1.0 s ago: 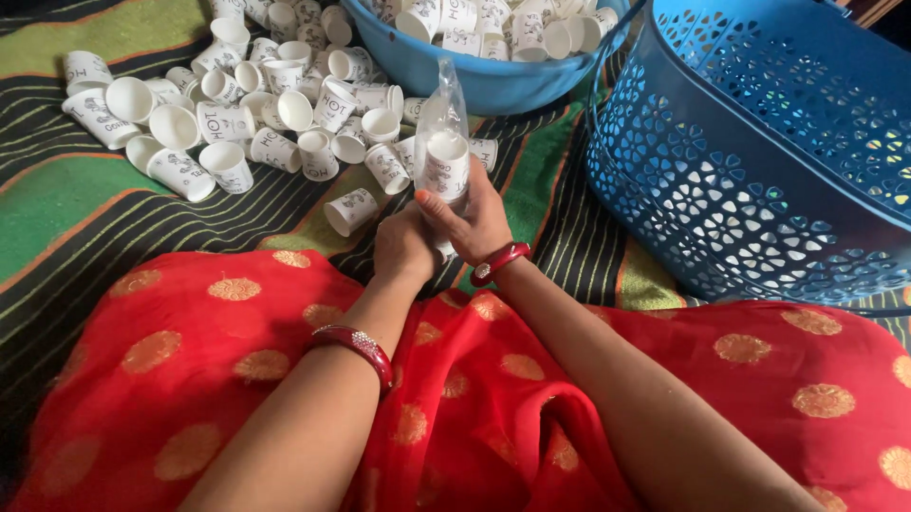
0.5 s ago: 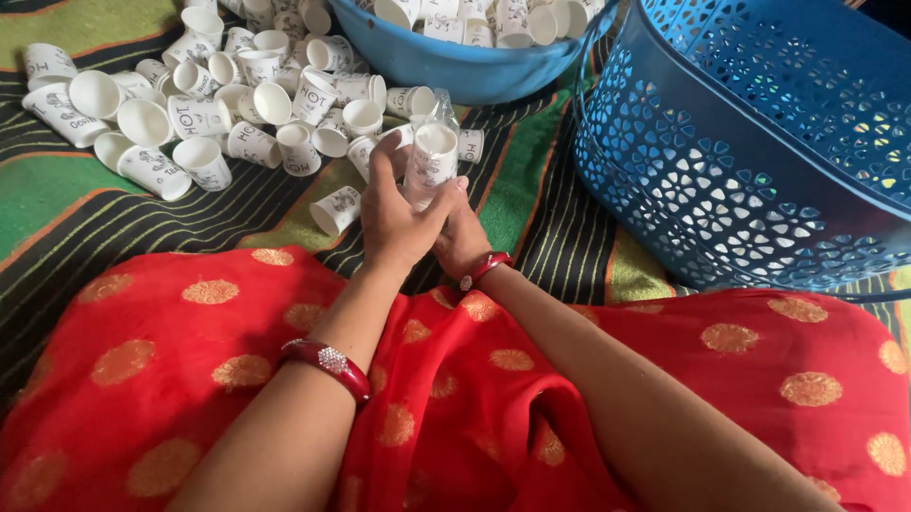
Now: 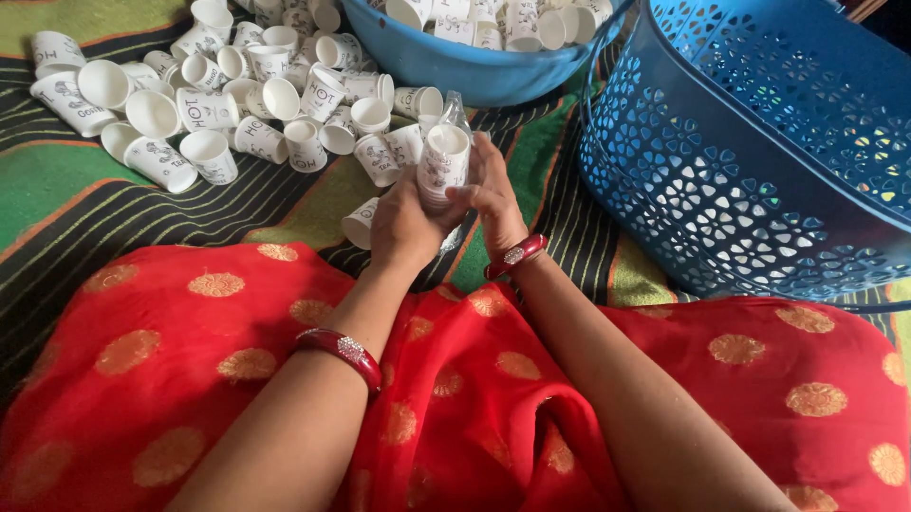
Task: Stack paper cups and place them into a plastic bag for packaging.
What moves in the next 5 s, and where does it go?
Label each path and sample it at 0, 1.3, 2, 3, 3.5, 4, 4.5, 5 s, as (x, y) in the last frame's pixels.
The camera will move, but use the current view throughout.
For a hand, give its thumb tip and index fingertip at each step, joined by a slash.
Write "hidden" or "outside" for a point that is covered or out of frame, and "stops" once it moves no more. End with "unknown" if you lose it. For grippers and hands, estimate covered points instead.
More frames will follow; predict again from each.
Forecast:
stack of paper cups in a clear plastic bag: (443, 176) (444, 175) (424, 156) (519, 188) (512, 195) (511, 211) (508, 206) (503, 213)
left hand: (471, 197)/(430, 173) (471, 188)/(426, 147) (432, 147)/(437, 159) (527, 193)/(517, 141) (522, 183)/(515, 133) (524, 168)/(510, 157) (522, 170)/(506, 129) (490, 178)/(483, 152)
right hand: (452, 193)/(461, 137) (417, 218)/(438, 173) (450, 217)/(481, 154) (538, 200)/(558, 117) (551, 176)/(546, 160) (543, 171)/(544, 155) (537, 172)/(547, 163) (531, 185)/(538, 156)

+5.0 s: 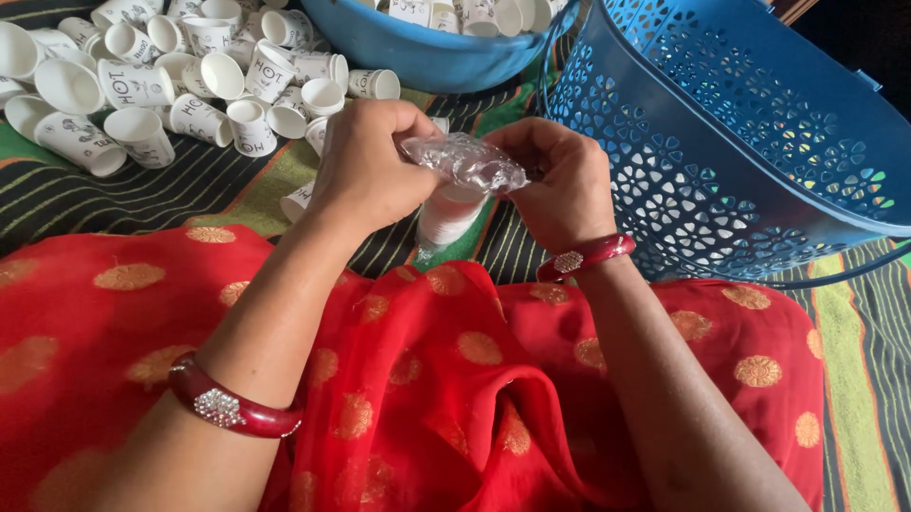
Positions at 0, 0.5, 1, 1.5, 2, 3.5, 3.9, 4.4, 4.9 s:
stack of paper cups in a clear plastic bag: (454, 202) (454, 205) (457, 204) (464, 202) (461, 205) (461, 201) (453, 181) (444, 182) (533, 156)
left hand: (441, 165)/(434, 139) (434, 165)/(429, 148) (440, 154)/(428, 130) (448, 180)/(458, 163) (445, 220)/(451, 177) (458, 222)/(452, 167) (451, 194)/(437, 153) (433, 177)/(408, 162) (382, 192)/(374, 210)
right hand: (482, 174)/(489, 145) (468, 182)/(481, 143) (480, 168)/(484, 163) (513, 138)/(521, 131) (502, 196)/(473, 162) (474, 228)/(454, 156) (468, 222)/(483, 138) (443, 226)/(464, 160) (546, 137)/(540, 118)

